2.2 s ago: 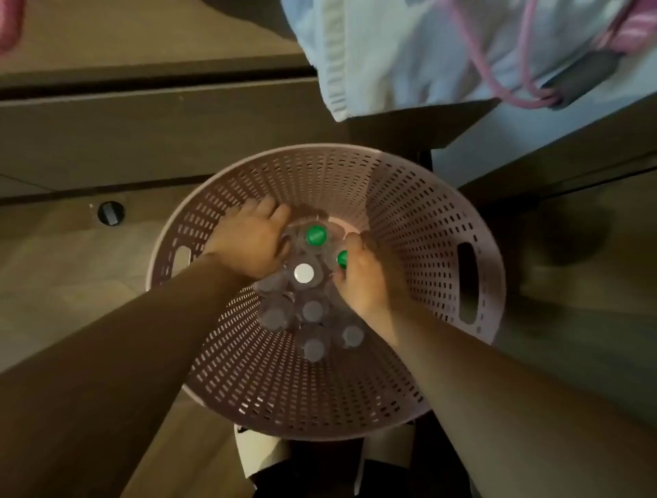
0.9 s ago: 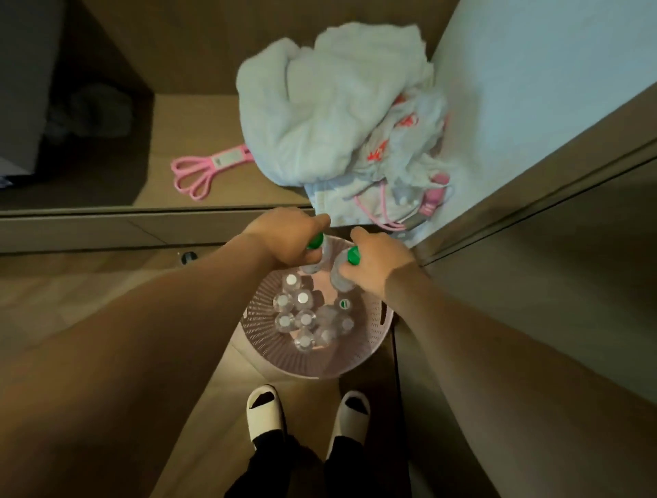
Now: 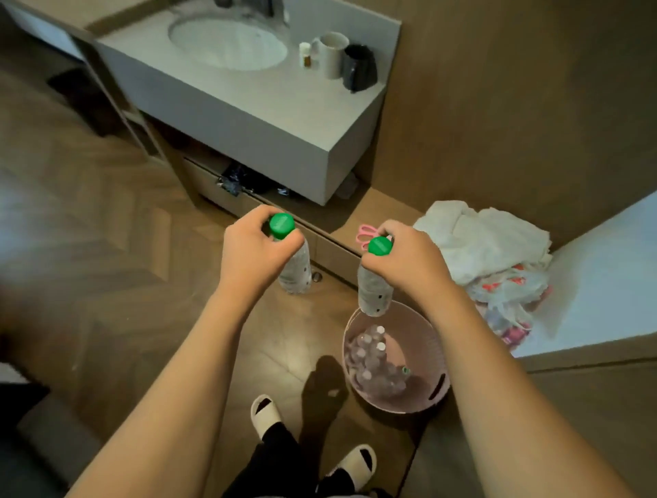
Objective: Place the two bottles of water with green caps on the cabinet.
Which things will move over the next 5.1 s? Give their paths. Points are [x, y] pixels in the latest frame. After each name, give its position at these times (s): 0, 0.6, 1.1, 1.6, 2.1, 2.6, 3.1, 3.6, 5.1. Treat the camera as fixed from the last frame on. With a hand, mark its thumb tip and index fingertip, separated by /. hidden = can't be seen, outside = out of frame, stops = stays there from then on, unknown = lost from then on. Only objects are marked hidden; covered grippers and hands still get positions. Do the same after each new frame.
green-capped water bottle: [291, 257] [11, 251] outside outside outside outside outside outside outside
green-capped water bottle: [376, 280] [93, 227] [12, 164] outside outside outside outside outside outside
left hand: [298, 232]/[290, 219] [15, 225]/[0, 220] outside outside outside outside outside outside outside
right hand: [364, 257]/[376, 247] [82, 204]/[93, 191] outside outside outside outside outside outside outside

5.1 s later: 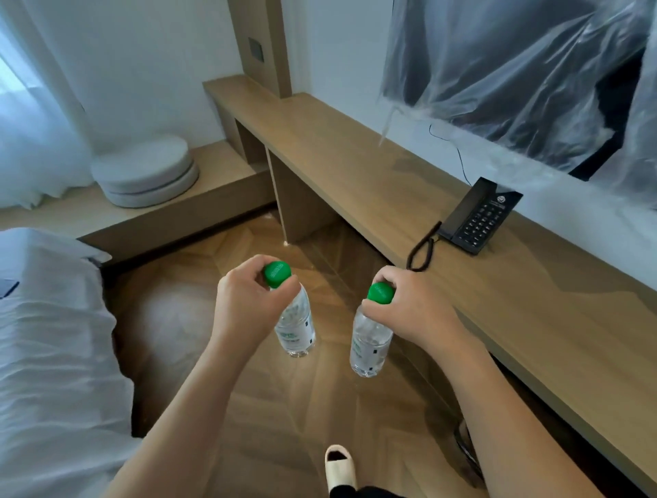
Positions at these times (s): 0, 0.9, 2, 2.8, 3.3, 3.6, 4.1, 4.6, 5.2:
green-capped water bottle: [292, 313] [207, 135] [209, 60] [249, 36] [275, 38] [288, 45] [294, 50] [297, 52] [300, 55]
green-capped water bottle: [373, 333] [273, 186] [264, 109] [289, 83] [302, 84] [310, 83] [311, 85] [313, 85] [316, 90]
left hand: [292, 279]/[289, 275] [215, 123]/[212, 117] [217, 53]/[215, 49] [256, 29]/[254, 29] [282, 31]/[282, 32] [296, 38]/[292, 40] [301, 45]/[296, 46] [303, 47]/[297, 48] [306, 50]/[302, 52]
right hand: [364, 304]/[378, 300] [254, 141]/[260, 139] [244, 70]/[248, 67] [275, 48]/[278, 47] [291, 48]/[294, 48] [300, 50]/[301, 50] [303, 53]/[305, 53] [305, 53]/[307, 54] [308, 59]/[309, 58]

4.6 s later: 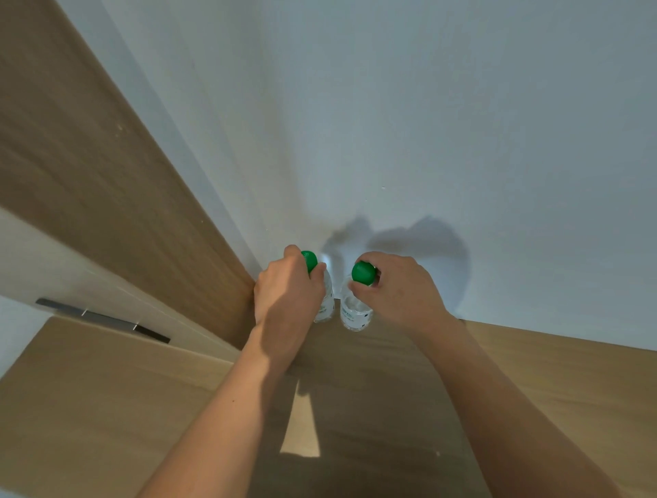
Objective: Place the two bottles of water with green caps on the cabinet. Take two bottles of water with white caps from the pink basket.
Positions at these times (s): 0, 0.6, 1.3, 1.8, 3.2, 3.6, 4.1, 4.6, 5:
green-capped water bottle: [320, 291] [336, 292] [340, 296] [342, 299] hidden hidden hidden hidden hidden
left hand: [319, 259]/[296, 268] [339, 263]/[320, 270] [341, 271]/[323, 272] [347, 274]/[317, 244] unknown
right hand: [355, 282]/[359, 279] [365, 286]/[371, 285] [364, 284]/[370, 280] [374, 285]/[382, 261] unknown

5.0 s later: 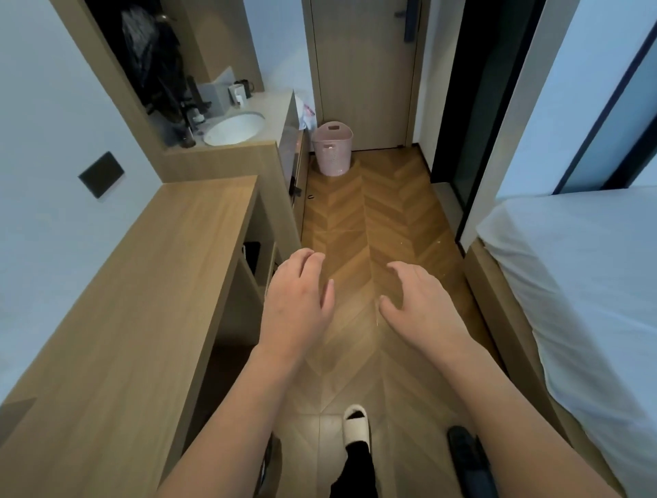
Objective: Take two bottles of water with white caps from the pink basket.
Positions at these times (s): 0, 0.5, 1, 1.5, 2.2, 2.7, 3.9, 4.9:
white-capped water bottle with red label: hidden hidden hidden hidden hidden hidden [327, 111] [321, 130]
white-capped water bottle with red label: hidden hidden hidden hidden hidden hidden [330, 110] [326, 130]
left hand: [331, 281]/[321, 257] [338, 143]/[332, 130] [357, 80]/[351, 72] [349, 68]/[345, 63] [354, 45]/[350, 43] [341, 46]/[337, 45] [323, 109]/[322, 113] [320, 127]/[317, 132]
right hand: [383, 294]/[390, 262] [371, 151]/[376, 134] [385, 89]/[389, 78] [374, 68]/[375, 61] [373, 46]/[373, 42] [356, 45]/[355, 42] [335, 108]/[331, 109] [326, 130]/[324, 130]

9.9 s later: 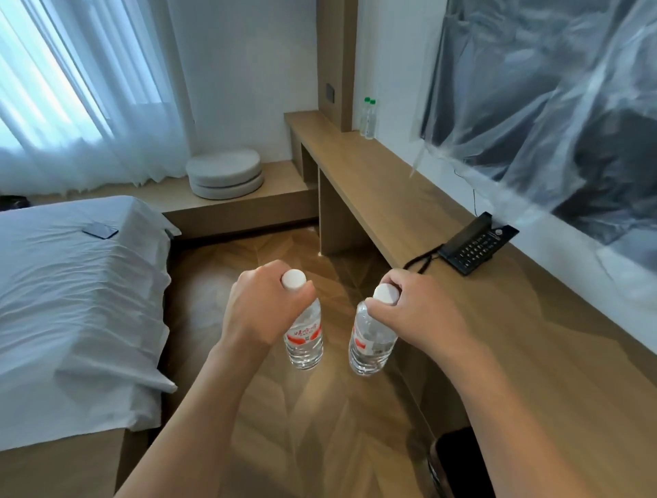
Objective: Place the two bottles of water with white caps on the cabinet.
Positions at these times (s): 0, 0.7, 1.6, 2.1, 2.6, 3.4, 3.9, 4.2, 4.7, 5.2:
white-capped water bottle with red label: [302, 323] [261, 177] [256, 117] [258, 98] [281, 89] [329, 85] [353, 92] [365, 100] [373, 106] [375, 109]
white-capped water bottle with red label: [374, 333] [298, 184] [283, 123] [277, 104] [300, 95] [340, 93] [361, 101] [371, 107] [378, 113] [379, 115]
left hand: [309, 280]/[297, 289] [266, 156]/[260, 158] [258, 102]/[255, 105] [262, 87]/[260, 89] [285, 80]/[282, 82] [334, 80]/[333, 81] [360, 86]/[357, 87] [372, 94]/[370, 96] [379, 102]/[377, 103] [380, 105]/[380, 107]
right hand: [365, 302]/[380, 299] [296, 167]/[306, 166] [282, 110]/[287, 111] [279, 95]/[284, 96] [300, 90]/[305, 90] [346, 88]/[348, 89] [366, 96]/[369, 97] [376, 102]/[380, 104] [382, 109]/[385, 111] [383, 111]/[387, 113]

